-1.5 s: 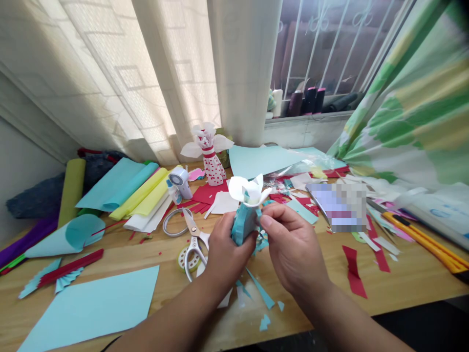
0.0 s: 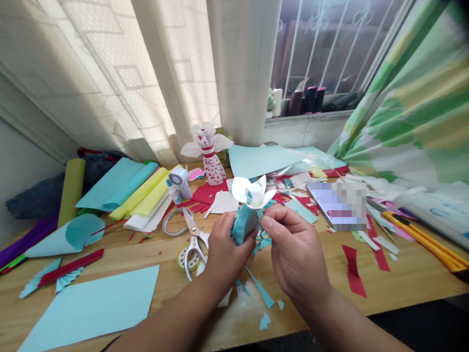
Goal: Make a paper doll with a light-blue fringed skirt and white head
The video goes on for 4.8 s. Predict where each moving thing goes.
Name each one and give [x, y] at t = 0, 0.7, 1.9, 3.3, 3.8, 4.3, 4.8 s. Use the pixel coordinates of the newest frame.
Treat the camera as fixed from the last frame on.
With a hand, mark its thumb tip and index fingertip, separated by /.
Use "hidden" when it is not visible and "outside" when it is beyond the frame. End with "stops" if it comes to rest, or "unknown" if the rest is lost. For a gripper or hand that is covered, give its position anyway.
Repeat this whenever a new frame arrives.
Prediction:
light-blue paper strip: [259, 235] [260, 237] [264, 234] hidden hidden [264, 215] [256, 213]
left hand: [253, 231]/[247, 223] [253, 231]/[247, 224] [256, 235]/[251, 227] [246, 221]/[240, 217] [242, 216]/[241, 220] [245, 233]/[246, 201] [249, 228]/[254, 209]
right hand: [263, 218]/[265, 224] [260, 216]/[260, 225] [258, 213]/[269, 211] [256, 217]/[268, 191] [258, 217]/[269, 191] [259, 221]/[262, 195] [255, 220]/[263, 201]

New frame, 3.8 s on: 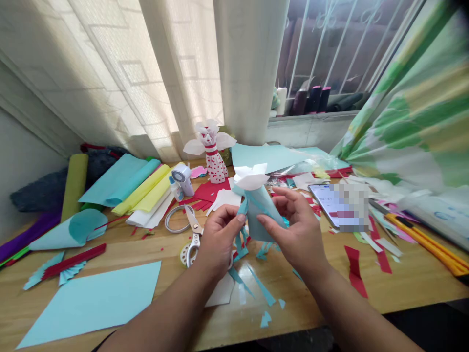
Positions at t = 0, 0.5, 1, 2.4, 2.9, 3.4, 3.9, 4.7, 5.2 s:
light-blue paper cone doll with white petal head: [258, 205] [255, 218] [250, 215] [246, 212] stops
light-blue paper strip: hidden [268, 213] [260, 211] [268, 223] [273, 233] [271, 226] [270, 232] [272, 238] [266, 237]
left hand: [245, 214]/[244, 218] [249, 231]/[250, 199] [252, 226]/[257, 208] [257, 225]/[249, 208] [262, 231]/[254, 215] [264, 230]/[256, 214] [266, 232]/[256, 214] [258, 235]/[252, 218] [263, 234]/[252, 218]
right hand: [261, 216]/[272, 190] [262, 219]/[266, 194] [258, 219]/[266, 200] [267, 220]/[263, 212] [264, 214]/[268, 224] [273, 213]/[272, 221] [264, 213]/[266, 225] [262, 217]/[272, 226] [257, 220]/[272, 225]

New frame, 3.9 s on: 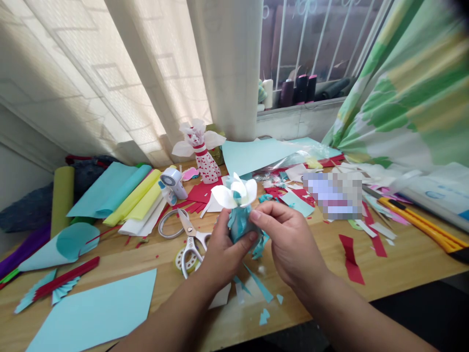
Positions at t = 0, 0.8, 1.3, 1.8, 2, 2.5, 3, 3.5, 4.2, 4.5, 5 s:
light-blue paper cone doll with white petal head: [239, 209] [238, 212] [237, 209] [235, 207] [231, 210] [226, 206] [224, 204] [224, 203] [231, 211] [234, 212] [240, 219]
light-blue paper strip: [258, 231] [260, 237] [255, 236] [246, 220] [244, 221] [241, 220] [235, 214] [235, 215] [239, 225] [241, 228] [246, 236]
light-blue paper strip: hidden hidden hidden hidden hidden hidden [258, 254] [261, 252] [281, 213] [286, 213] [287, 227]
left hand: [256, 230]/[246, 212] [250, 233]/[243, 216] [255, 232]/[243, 217] [256, 231]/[247, 211] [251, 229]/[240, 207] [246, 225]/[234, 206] [242, 223]/[232, 204] [240, 220]/[232, 199] [244, 230]/[245, 205] [245, 232]/[247, 206] [246, 238]/[252, 209]
right hand: [250, 212]/[254, 223] [249, 216]/[260, 224] [244, 219]/[261, 223] [242, 220]/[254, 224] [248, 220]/[252, 218] [270, 227]/[275, 231] [262, 260]/[262, 254] [275, 253]/[258, 255] [283, 214]/[272, 203] [286, 215]/[282, 207] [279, 209]/[277, 212]

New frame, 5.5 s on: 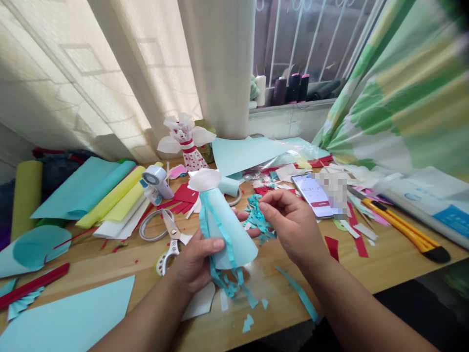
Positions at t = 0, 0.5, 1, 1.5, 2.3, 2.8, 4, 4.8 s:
light-blue paper cone doll with white petal head: [221, 222] [215, 217] [219, 219] [222, 224] [230, 221] [234, 223] stops
light-blue paper strip: [226, 241] [221, 236] [224, 238] [227, 242] [239, 238] hidden hidden hidden
light-blue paper strip: [261, 217] [256, 226] [253, 231] [250, 228] [260, 246] [258, 251] [251, 247] [248, 246]
left hand: [227, 243]/[238, 212] [220, 236]/[228, 205] [225, 243]/[232, 210] [229, 249]/[237, 213] [241, 251]/[237, 222] [245, 253]/[240, 221] [243, 246]/[239, 226] [239, 243]/[237, 227]
right hand: [260, 205]/[262, 206] [253, 221]/[258, 218] [254, 230]/[251, 224] [250, 228]/[246, 226] [252, 225]/[261, 212] [248, 221]/[255, 217] [248, 214]/[258, 211] [242, 217]/[254, 211]

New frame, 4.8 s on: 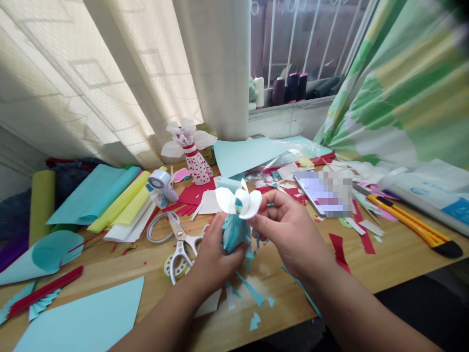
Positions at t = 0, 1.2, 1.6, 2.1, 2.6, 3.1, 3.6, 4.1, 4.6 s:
light-blue paper cone doll with white petal head: [237, 219] [234, 221] [239, 223] [219, 210] [223, 217] [234, 224] stops
light-blue paper strip: [251, 244] [250, 238] [254, 233] [234, 220] [235, 232] hidden hidden hidden hidden
long light-blue paper strip: [305, 291] [305, 291] [305, 291] [306, 289] [311, 287] [261, 249] stops
left hand: [243, 242]/[240, 227] [247, 247]/[240, 219] [249, 252]/[244, 224] [240, 238]/[230, 211] [243, 242]/[240, 216] [247, 253]/[243, 225] [250, 260]/[244, 225] [251, 258]/[245, 227] [248, 251]/[240, 224]
right hand: [244, 216]/[256, 210] [244, 217]/[255, 209] [250, 208]/[263, 199] [300, 265]/[298, 270] [290, 250]/[294, 257] [246, 224]/[252, 229] [245, 224]/[252, 231] [246, 221]/[255, 229] [246, 222]/[256, 230]

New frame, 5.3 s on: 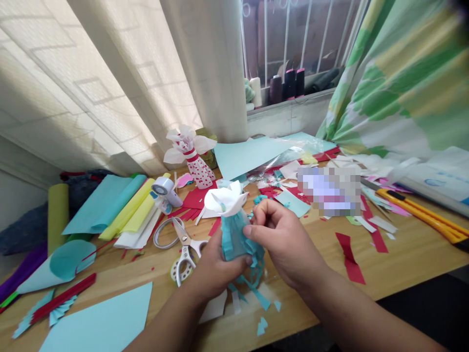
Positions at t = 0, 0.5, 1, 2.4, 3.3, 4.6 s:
light-blue paper cone doll with white petal head: [234, 225] [241, 230] [229, 222] [189, 205] [212, 222] [240, 251]
long light-blue paper strip: [256, 250] [261, 252] [243, 243] [205, 217] [226, 234] hidden
short light-blue paper strip: hidden hidden hidden hidden [271, 238] [278, 230]
left hand: [253, 256]/[245, 227] [256, 262]/[248, 232] [249, 251]/[240, 223] [210, 224]/[208, 202] [225, 249]/[234, 212] [244, 289]/[259, 241]
right hand: [245, 227]/[262, 227] [245, 216]/[263, 216] [244, 228]/[249, 219] [271, 275]/[263, 283] [277, 223]/[279, 228] [262, 231]/[259, 213]

